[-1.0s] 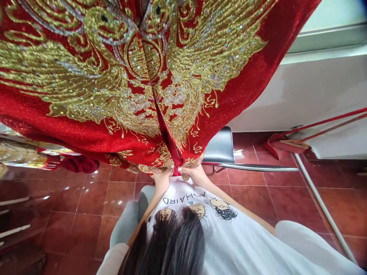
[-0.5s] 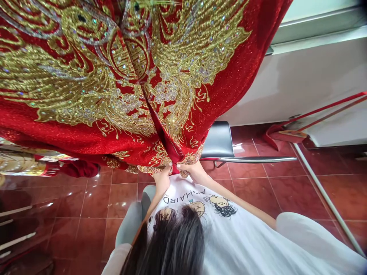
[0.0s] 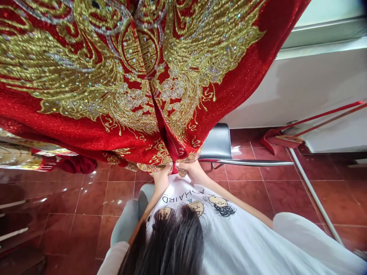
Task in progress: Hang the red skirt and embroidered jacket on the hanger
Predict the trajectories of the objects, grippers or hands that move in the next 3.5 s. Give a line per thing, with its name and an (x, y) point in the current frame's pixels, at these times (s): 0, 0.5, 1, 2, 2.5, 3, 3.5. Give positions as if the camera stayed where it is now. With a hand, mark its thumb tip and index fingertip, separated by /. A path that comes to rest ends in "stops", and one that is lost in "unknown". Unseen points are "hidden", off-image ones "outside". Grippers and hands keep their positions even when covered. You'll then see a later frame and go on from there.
red jacket with gold embroidery: (155, 99) (156, 96) (160, 98) (159, 89) (157, 98) (138, 96) (150, 98)
right hand: (176, 164)/(180, 162) (175, 160)/(177, 155) (178, 161)/(179, 166) (169, 163)/(173, 167) (159, 137)/(160, 147) (122, 30)/(105, 23) unknown

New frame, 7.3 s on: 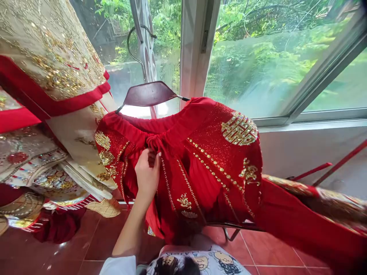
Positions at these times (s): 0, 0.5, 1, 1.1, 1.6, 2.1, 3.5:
red pleated skirt: (183, 168) (181, 169) (180, 196) (176, 192) (175, 188) (176, 182) (186, 179)
left hand: (160, 153)/(155, 152) (160, 180)/(161, 183) (157, 163)/(158, 159) (155, 148)/(156, 135) (167, 185)/(166, 186) (172, 220)/(168, 195) (191, 164)/(182, 175)

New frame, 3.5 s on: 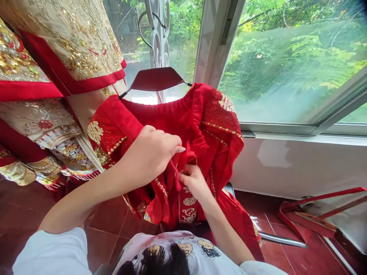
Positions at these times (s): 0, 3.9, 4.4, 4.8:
red pleated skirt: (178, 164) (162, 182) (158, 175) (153, 177)
right hand: (173, 174)/(179, 179) (223, 116)/(223, 124) (219, 114)/(220, 117) (215, 115)/(217, 119)

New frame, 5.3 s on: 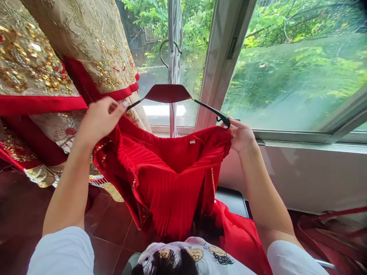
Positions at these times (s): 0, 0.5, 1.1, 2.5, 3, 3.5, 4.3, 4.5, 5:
red pleated skirt: (169, 183) (174, 180) (182, 175) (177, 180) (176, 181) (174, 181) (178, 176) (179, 177) (185, 173)
left hand: (128, 103)/(118, 109) (128, 113)/(119, 115) (133, 119)/(127, 121) (106, 99)/(99, 104) unknown
right hand: (226, 119)/(227, 124) (231, 117)/(228, 122) (248, 90)/(252, 87) (167, 97)/(175, 98) (165, 97)/(172, 100) (168, 95)/(173, 98) (211, 102)/(222, 116) (213, 99)/(221, 113) (224, 80)/(230, 101)

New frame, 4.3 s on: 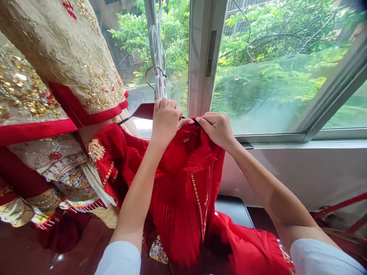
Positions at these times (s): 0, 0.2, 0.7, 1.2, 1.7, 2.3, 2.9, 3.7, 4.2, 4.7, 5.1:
red pleated skirt: (175, 195) (176, 194) (182, 189) (183, 191) (182, 190) (185, 191) (179, 194) (181, 188) (177, 191) (177, 189) (174, 191)
left hand: (191, 117)/(180, 121) (192, 116)/(181, 120) (191, 109)/(182, 114) (190, 109)/(184, 114) (192, 110)/(185, 113) (195, 108)/(187, 109) (181, 110)/(185, 115) (182, 108)/(187, 111) (178, 109)/(183, 113) (179, 108)/(183, 113) (182, 111)/(187, 113)
right hand: (198, 117)/(210, 129) (199, 114)/(209, 126) (206, 97)/(215, 114) (199, 104)/(198, 118) (222, 135)/(217, 116) (234, 131)/(220, 123) (204, 124)/(201, 122) (234, 85)/(235, 92) (194, 139)/(194, 126) (211, 128)/(207, 129) (199, 144)/(196, 139)

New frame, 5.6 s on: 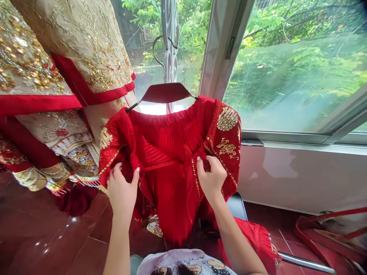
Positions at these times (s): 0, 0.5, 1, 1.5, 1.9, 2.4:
left hand: (136, 168)/(124, 163) (111, 152)/(111, 149) (127, 140)/(124, 146) unknown
right hand: (198, 158)/(201, 162) (226, 141)/(225, 144) (149, 105)/(144, 99) (138, 103)/(142, 107) (140, 101)/(140, 106) (198, 108)/(210, 110)

